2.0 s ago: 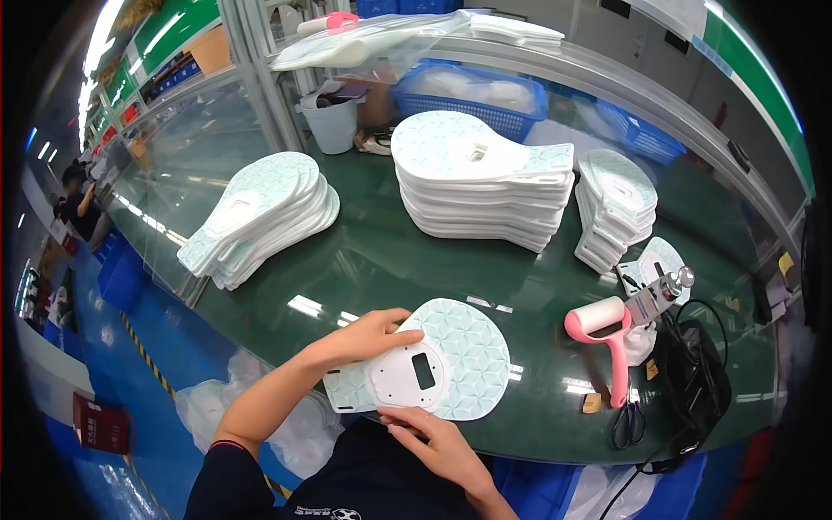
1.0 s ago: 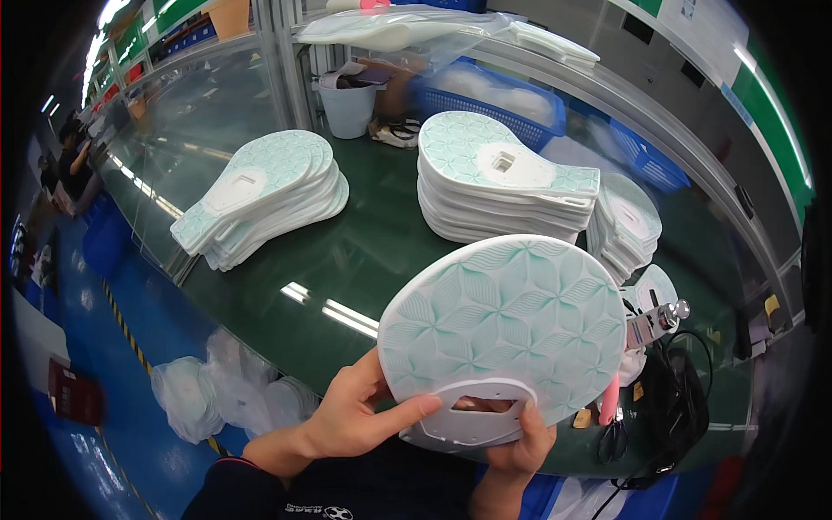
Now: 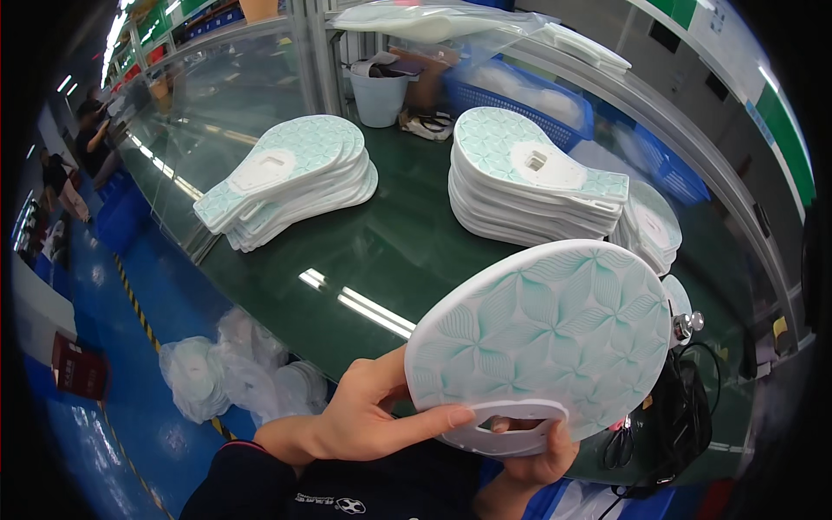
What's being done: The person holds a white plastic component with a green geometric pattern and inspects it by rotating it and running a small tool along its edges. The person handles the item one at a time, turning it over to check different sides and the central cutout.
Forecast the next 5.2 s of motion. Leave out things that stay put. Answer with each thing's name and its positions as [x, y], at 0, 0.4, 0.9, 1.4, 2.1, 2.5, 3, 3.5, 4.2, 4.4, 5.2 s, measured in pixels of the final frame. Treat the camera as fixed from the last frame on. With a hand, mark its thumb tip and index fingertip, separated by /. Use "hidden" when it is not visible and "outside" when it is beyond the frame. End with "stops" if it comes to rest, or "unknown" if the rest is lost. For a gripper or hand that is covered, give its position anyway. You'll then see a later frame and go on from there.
white paddle-shaped plastic shell with green pattern: [536, 354] [525, 357] [546, 348] [541, 347] [527, 349] [530, 350] [527, 348] [509, 347] [466, 318] [502, 328] [517, 342]
small blade wrapped in yellow tape: hidden hidden hidden hidden hidden hidden hidden hidden [597, 416] [593, 418] [579, 431]
left hand: [462, 418]/[465, 343] [484, 400]/[451, 267] [401, 295]/[430, 322] [379, 440]/[410, 376] [458, 414]/[469, 338] [455, 421]/[472, 340] [453, 414]/[463, 334] [429, 410]/[443, 337] [390, 308]/[413, 296] [432, 332]/[457, 317] [430, 380]/[473, 356]
right hand: [570, 429]/[538, 397] [561, 432]/[536, 401] [576, 418]/[559, 383] [579, 421]/[563, 387] [628, 437]/[612, 371] [644, 419]/[627, 363] [633, 419]/[629, 372] [618, 409]/[605, 357] [590, 427]/[602, 431] [594, 426]/[599, 429] [575, 435]/[597, 427]

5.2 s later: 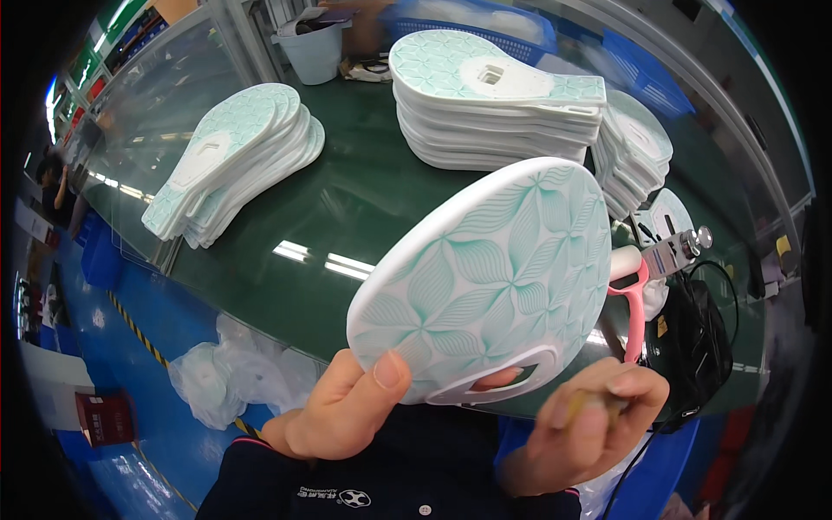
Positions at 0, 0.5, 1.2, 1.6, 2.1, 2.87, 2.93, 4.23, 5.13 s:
white paddle-shaped plastic shell with green pattern: [491, 292] [510, 325] [501, 323] [506, 324] [500, 319] [454, 274] [454, 274] [509, 260] [568, 277]
small blade wrapped in yellow tape: [589, 406] [546, 439] [531, 423] [546, 428] [535, 423] [601, 327] [601, 328] [601, 328] hidden
left hand: [382, 362]/[440, 318] [388, 392]/[456, 359] [380, 390]/[448, 366] [381, 378]/[441, 331] [380, 370]/[439, 327] [348, 266]/[409, 253] [346, 265]/[409, 253] [337, 266]/[388, 237] [437, 409]/[430, 268]
right hand: [585, 403]/[611, 386] [481, 416]/[537, 402] [475, 396]/[529, 393] [479, 417]/[538, 404] [471, 397]/[524, 392] [596, 330]/[611, 320] [590, 333]/[606, 319] [598, 330]/[553, 285] [665, 352]/[641, 293]

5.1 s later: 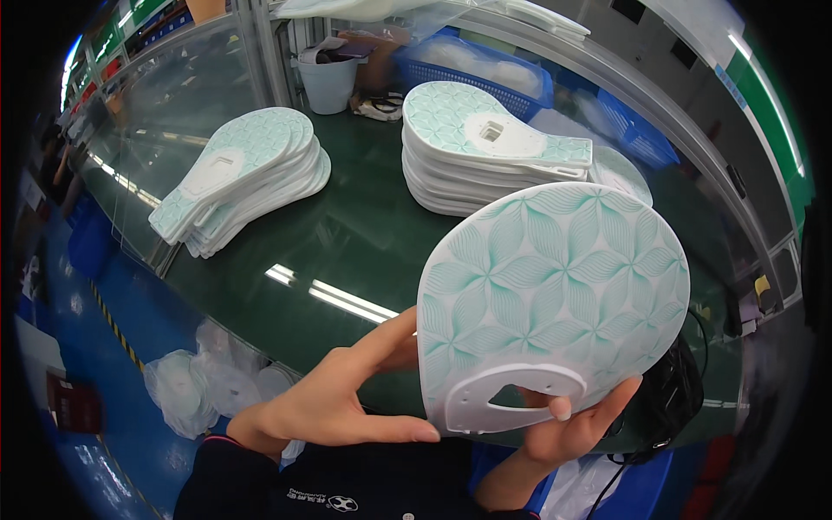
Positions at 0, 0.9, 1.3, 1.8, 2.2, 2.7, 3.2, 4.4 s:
white paddle-shaped plastic shell with green pattern: [546, 316] [531, 334] [533, 333] [515, 324] [523, 324] [513, 345] [515, 348] [505, 313]
left hand: [431, 420]/[433, 302] [441, 428]/[438, 322] [441, 429]/[429, 321] [363, 279]/[383, 307] [317, 422]/[353, 388] [368, 388]/[396, 338] [376, 403]/[396, 347] [409, 372]/[400, 288]
right hand: [631, 383]/[610, 332] [601, 406]/[597, 351] [600, 404]/[598, 359] [605, 386]/[579, 337] [604, 375]/[580, 329] [607, 393]/[577, 343] [609, 409]/[585, 354] [609, 369]/[579, 316]

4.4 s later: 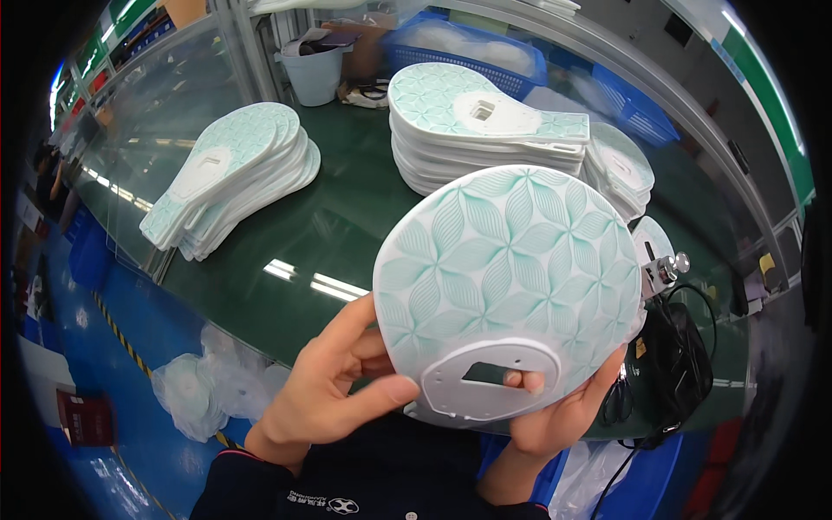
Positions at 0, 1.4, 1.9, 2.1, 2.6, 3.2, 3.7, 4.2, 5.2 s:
white paddle-shaped plastic shell with green pattern: [504, 302] [526, 310] [525, 310] [495, 305] [494, 313] [491, 309] [493, 311] [493, 312] [425, 312]
left hand: [402, 369]/[390, 280] [415, 432]/[413, 325] [418, 427]/[409, 317] [437, 390]/[391, 280] [392, 435]/[383, 300] [435, 390]/[393, 280] [426, 397]/[391, 283] [411, 395]/[393, 282] [385, 345]/[407, 312]
right hand: [618, 356]/[584, 301] [641, 384]/[627, 331] [638, 392]/[627, 334] [629, 393]/[618, 331] [610, 398]/[620, 350] [590, 398]/[615, 353] [613, 405]/[608, 350] [620, 399]/[593, 345] [564, 344]/[556, 330]

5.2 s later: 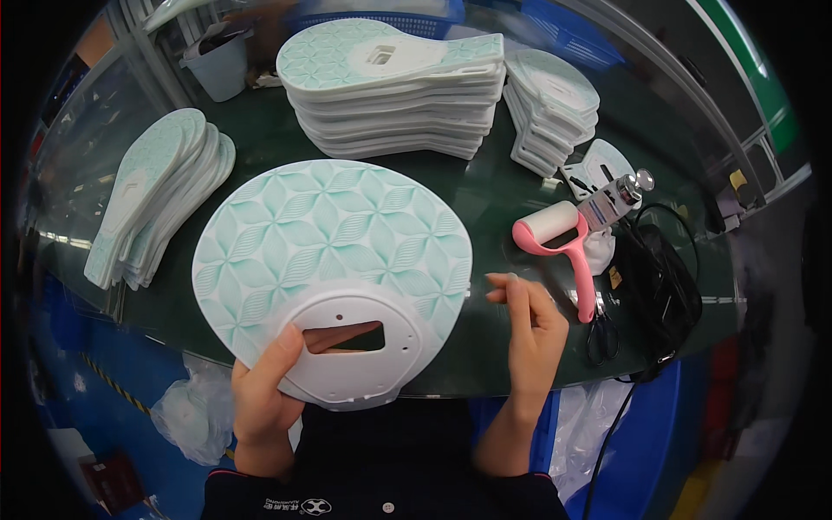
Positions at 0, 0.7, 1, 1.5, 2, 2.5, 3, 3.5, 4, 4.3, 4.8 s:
white paddle-shaped plastic shell with green pattern: [335, 286] [314, 273] [331, 273] [345, 275] [351, 275] [355, 276] [355, 279] [388, 283] [371, 293] [350, 298] [343, 304]
small blade wrapped in yellow tape: hidden [555, 312] [533, 377] [493, 412] [488, 407] [492, 399] [486, 403] [533, 324] [522, 272] stops
left hand: [294, 333]/[320, 289] [292, 395]/[306, 326] [308, 388]/[325, 326] [328, 413]/[345, 362] [330, 410]/[352, 371] [333, 396]/[357, 355] [334, 399]/[357, 355] [357, 334]/[400, 305] [344, 322]/[379, 292] [302, 318]/[345, 287] [299, 325]/[339, 289]
right hand: [519, 289]/[508, 274] [540, 298]/[551, 296] [529, 370]/[562, 345] [425, 389]/[468, 377] [420, 384]/[465, 378] [417, 381]/[468, 369] [425, 372]/[459, 373] [498, 321]/[530, 316] [558, 278]/[561, 258] unknown

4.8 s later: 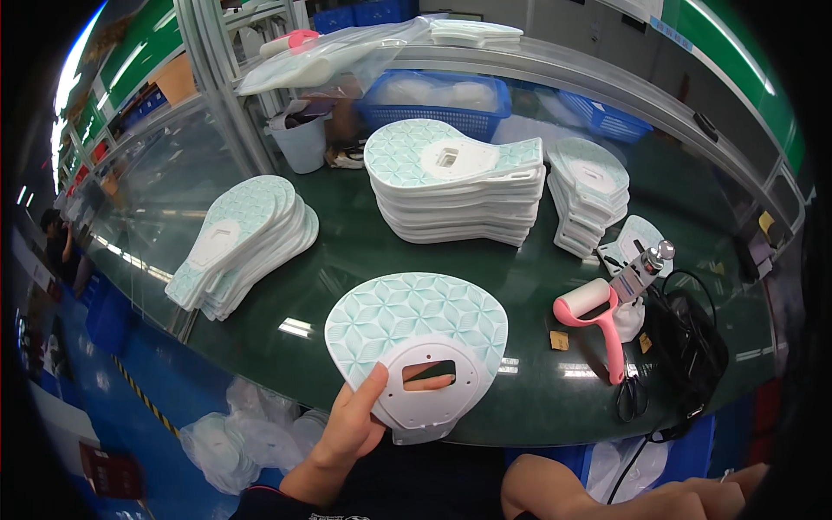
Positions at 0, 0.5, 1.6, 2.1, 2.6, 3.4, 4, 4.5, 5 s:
white paddle-shaped plastic shell with green pattern: [417, 354] [420, 338] [480, 303] [510, 326] [514, 334] [524, 320] [502, 332] [500, 323] [481, 292]
left hand: [384, 364]/[414, 343] [382, 356]/[417, 330] [398, 365]/[383, 291] [357, 365]/[411, 318] [361, 381]/[415, 325] [419, 439]/[414, 331] [377, 368]/[432, 332] [423, 377]/[441, 322] [312, 324]/[395, 285]

